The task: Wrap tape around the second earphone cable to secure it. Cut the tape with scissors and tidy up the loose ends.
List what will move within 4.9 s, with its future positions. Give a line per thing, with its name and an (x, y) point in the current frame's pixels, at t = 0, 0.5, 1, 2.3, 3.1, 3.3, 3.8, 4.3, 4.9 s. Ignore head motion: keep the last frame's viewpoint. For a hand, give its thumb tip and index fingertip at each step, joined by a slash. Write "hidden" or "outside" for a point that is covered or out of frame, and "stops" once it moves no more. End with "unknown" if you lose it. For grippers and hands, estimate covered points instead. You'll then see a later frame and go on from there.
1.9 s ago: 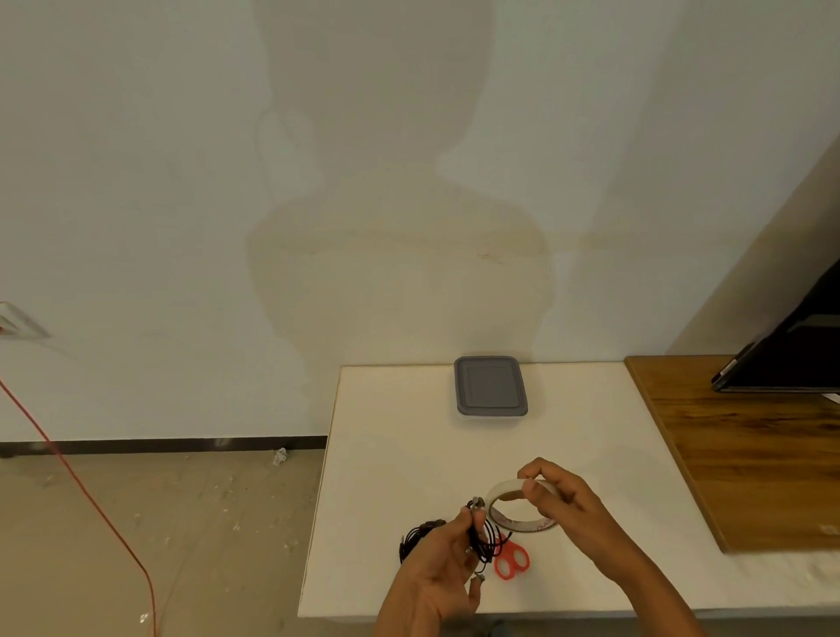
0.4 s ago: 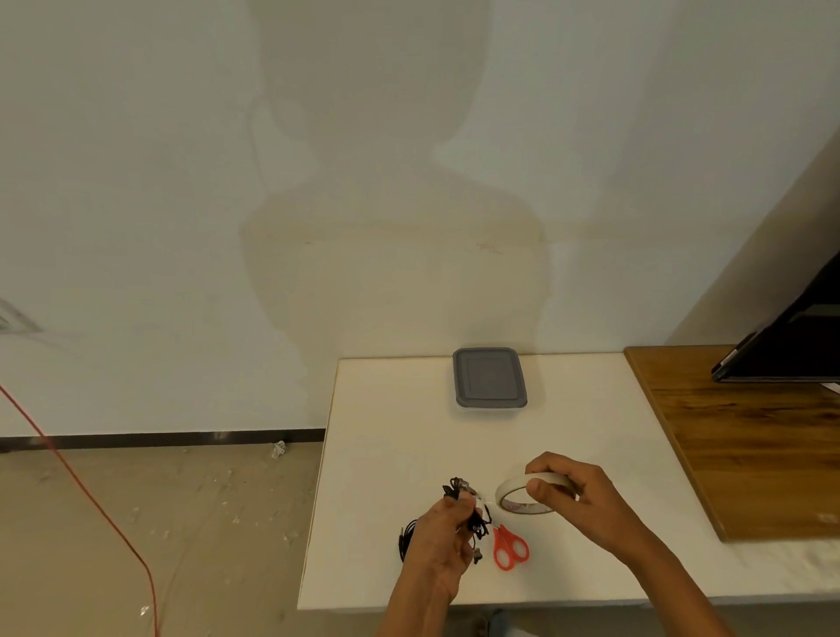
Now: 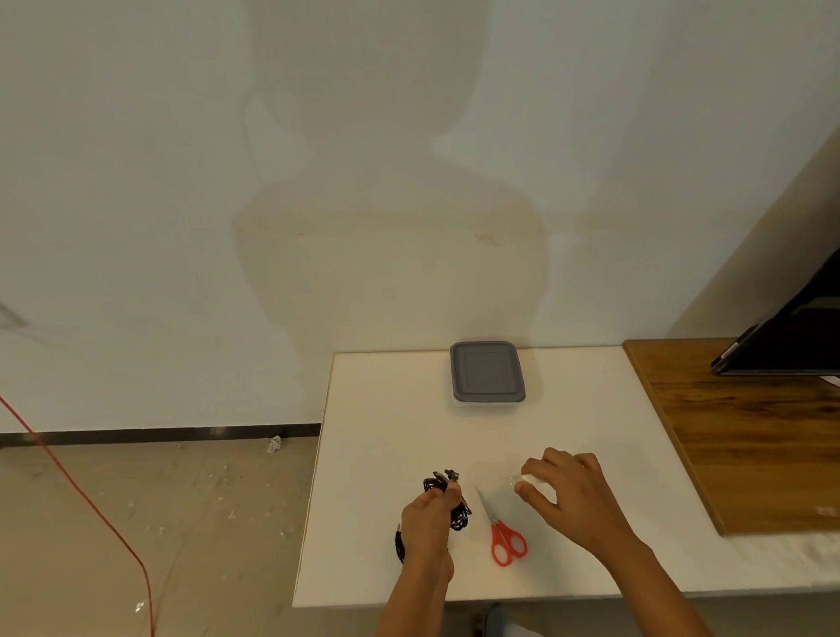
roll of tape: (537, 486) (511, 492) stops
red-handled scissors: (503, 533) (503, 533) (523, 548) (498, 533) (509, 556) (513, 564) (524, 586) stops
black earphone cable: (449, 500) (455, 513) (457, 512) (455, 507) (440, 467) (448, 489) (473, 524) stops
left hand: (455, 487)/(458, 505) (463, 499)/(463, 520) (465, 504)/(461, 521) (458, 496)/(461, 511) (455, 467)/(465, 462) (451, 466)/(465, 466) (476, 495)/(485, 498) (479, 498)/(494, 499) (468, 514)/(491, 507)
right hand: (518, 481)/(522, 482) (517, 519)/(515, 498) (526, 558)/(534, 544) (496, 540)/(494, 543) (456, 495)/(441, 472) (473, 474)/(463, 469) (483, 489)/(506, 486) (503, 493)/(509, 475) (480, 504)/(493, 512)

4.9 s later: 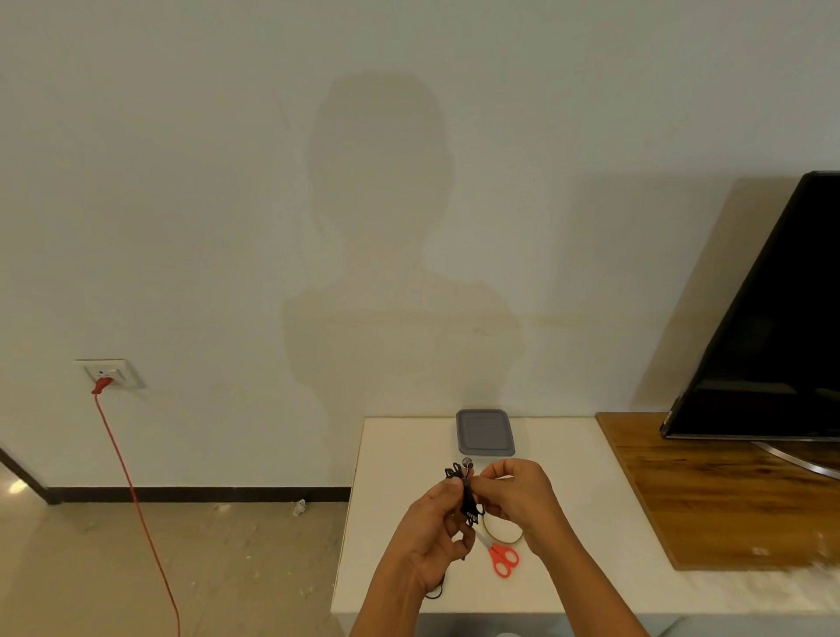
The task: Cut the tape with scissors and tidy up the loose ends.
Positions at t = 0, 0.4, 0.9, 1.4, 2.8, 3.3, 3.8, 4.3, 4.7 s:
black earphone cable: (465, 493) (471, 497) (474, 497) (476, 501) (481, 479) (489, 486) (483, 466) (484, 455) (484, 450)
left hand: (462, 485)/(475, 482) (466, 490)/(482, 487) (470, 497)/(485, 491) (465, 496)/(485, 496) (480, 487)/(483, 495) (466, 468)/(481, 491) (464, 533)/(486, 560) (488, 504)/(496, 504) (509, 506)/(524, 507)
right hand: (469, 480)/(476, 485) (477, 482)/(494, 478) (486, 488)/(480, 493) (481, 487)/(479, 499) (477, 487)/(470, 483) (477, 485)/(469, 486) (495, 450)/(493, 444) (502, 438)/(499, 431) (500, 440)/(500, 435)

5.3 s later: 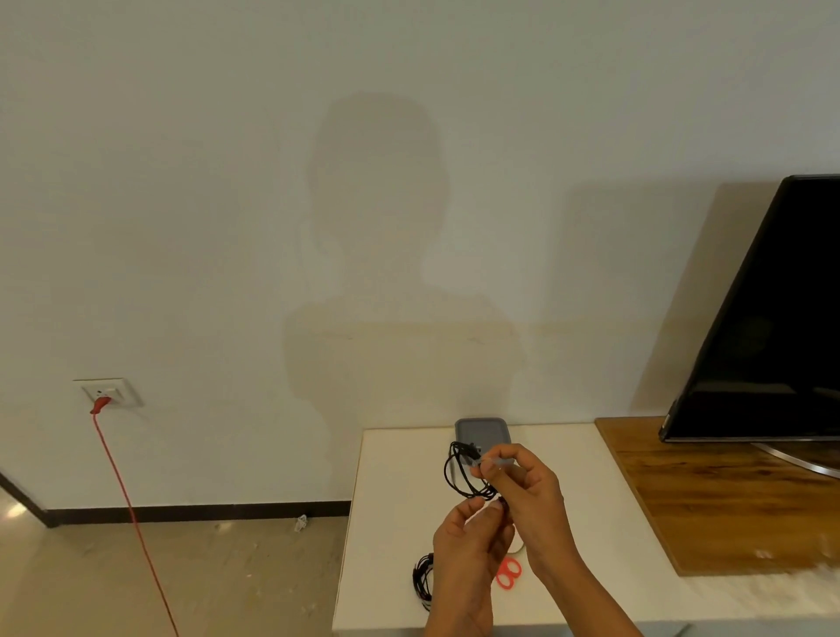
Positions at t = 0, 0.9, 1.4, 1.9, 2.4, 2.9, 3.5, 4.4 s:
black earphone cable: (469, 470) (455, 506) (455, 509) (458, 511) (453, 506) (447, 498) (445, 487) (439, 486)
left hand: (502, 513)/(495, 505) (466, 521)/(464, 514) (471, 525)/(477, 524) (472, 523)/(475, 523) (469, 510)/(482, 514) (470, 505)/(479, 505) (467, 495)/(472, 483) (453, 482)/(463, 476)
right hand: (484, 465)/(483, 460) (479, 506)/(472, 506) (475, 502)/(468, 501) (477, 508)/(471, 506) (475, 494)/(471, 493) (473, 492)/(469, 492) (471, 482)/(469, 484) (465, 474)/(460, 480)

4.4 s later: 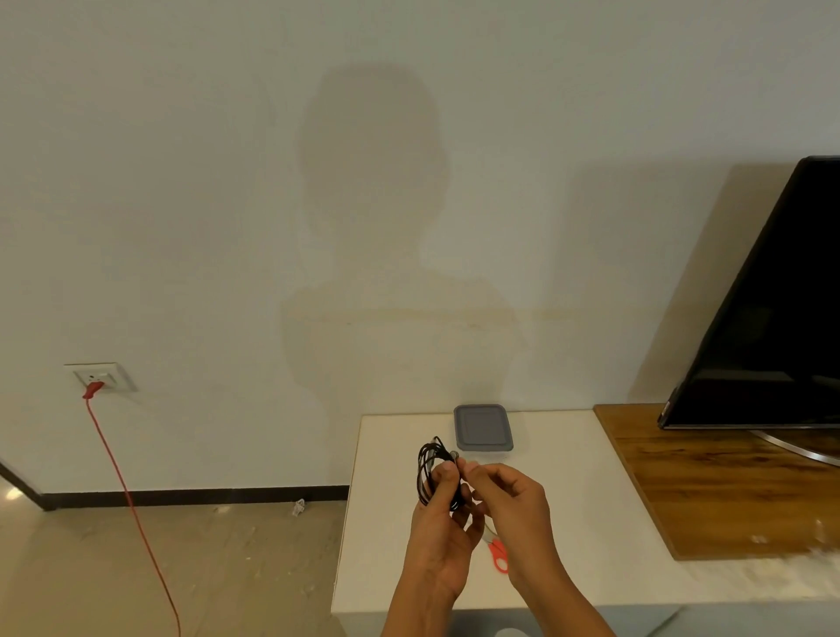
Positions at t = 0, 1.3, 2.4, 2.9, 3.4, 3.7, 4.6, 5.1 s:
black earphone cable: (441, 474) (442, 475) (473, 511) (478, 508) (475, 515) (473, 515) (480, 514) (470, 509)
left hand: (455, 470)/(465, 463) (451, 487)/(450, 467) (467, 487)/(480, 472) (477, 488)/(482, 471) (473, 490)/(478, 484) (467, 486)/(473, 485) (475, 488)/(476, 475) (472, 479)/(473, 467)
right hand: (468, 462)/(463, 468) (449, 476)/(447, 478) (472, 480)/(479, 505) (478, 474)/(469, 498) (481, 479)/(471, 487) (470, 498)/(463, 482) (479, 471)/(481, 478) (475, 474)/(470, 488)

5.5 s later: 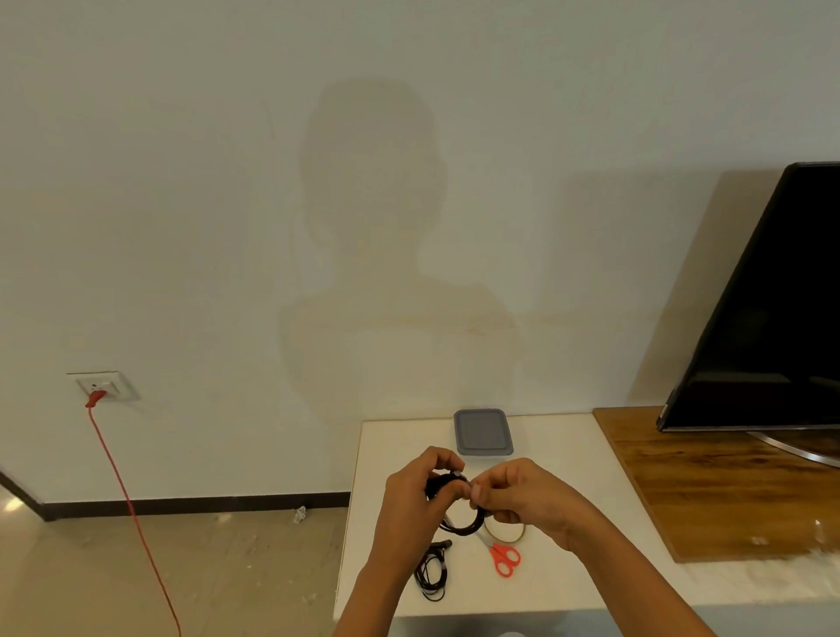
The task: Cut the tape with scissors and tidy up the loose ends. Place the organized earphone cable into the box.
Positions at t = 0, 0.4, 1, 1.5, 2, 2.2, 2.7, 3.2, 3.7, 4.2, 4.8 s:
black earphone cable: (455, 504) (445, 494) (405, 460) (401, 472) (412, 464) (412, 464) (412, 464) (412, 481) (412, 494) (470, 460) (478, 468)
gray square lid: (483, 432) (483, 432) (483, 432) (483, 432) (482, 432) (481, 447) (480, 458) (558, 490) (549, 481) stops
clear plastic box: (483, 441) (483, 441) (483, 441) (483, 441) (483, 440) (481, 454) (475, 469) stops
left hand: (464, 479)/(461, 468) (446, 477)/(459, 466) (401, 491)/(403, 482) (402, 503)/(394, 498) (418, 470)/(420, 465) (437, 473)/(443, 464) (445, 480)/(451, 480) (423, 485)/(431, 485) (402, 503)/(399, 499) (461, 465)/(463, 463) (432, 557)/(409, 558)
right hand: (463, 485)/(459, 496) (460, 481)/(455, 495) (432, 490)/(429, 487) (418, 507)/(423, 512) (458, 467)/(467, 439) (460, 496)/(469, 470) (466, 469)/(468, 461) (588, 507)/(602, 512) (415, 503)/(420, 506) (490, 468)/(483, 463) (437, 563)/(446, 554)

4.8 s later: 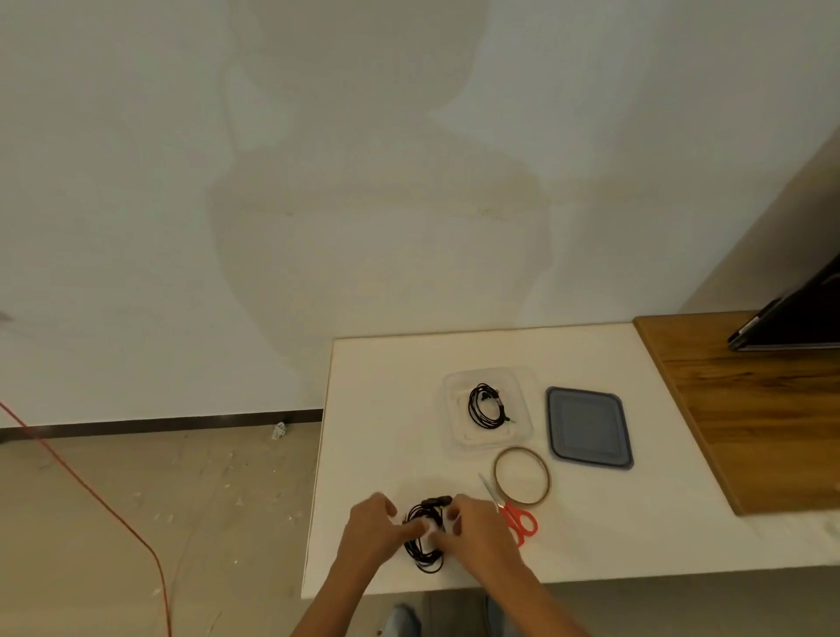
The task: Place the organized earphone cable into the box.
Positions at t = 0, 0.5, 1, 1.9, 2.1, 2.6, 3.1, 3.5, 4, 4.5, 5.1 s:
roll of tape: (521, 475) (521, 475) (521, 475) (521, 475) (521, 475) (521, 475) (521, 475) (521, 475) (553, 407) (555, 360) (555, 360)
red-handled scissors: (512, 516) (512, 516) (512, 516) (512, 516) (512, 516) (512, 516) (512, 516) (512, 516) (512, 516) (512, 516) (603, 421)
black earphone cable: (425, 532) (478, 412) (490, 407) hidden hidden hidden hidden hidden hidden hidden hidden
gray square lid: (588, 427) (588, 427) (588, 427) (487, 401) (480, 404) (480, 408) (482, 384) (478, 359) stops
clear plastic box: (487, 407) (487, 407) (487, 407) (484, 412) (479, 414) (480, 418) (481, 394) (478, 368) stops
left hand: (425, 522)/(395, 521) (467, 412)/(462, 406) (456, 390)/(440, 380) (435, 414)/(440, 402) (430, 387)/(437, 403) (437, 384)/(441, 402) (442, 358)/(443, 377) (439, 347)/(436, 359) (449, 400)/(447, 420) (452, 420)/(449, 430) (452, 424)/(450, 437)
right hand: (432, 530)/(443, 515) (496, 413)/(494, 408) (578, 402)/(590, 407) (438, 441)/(463, 399) (503, 377)/(513, 378) (510, 379)/(511, 402) (519, 364)/(515, 380) (517, 350)/(520, 358) (568, 415)/(574, 413) (554, 379)/(574, 383) (591, 420)/(610, 421)

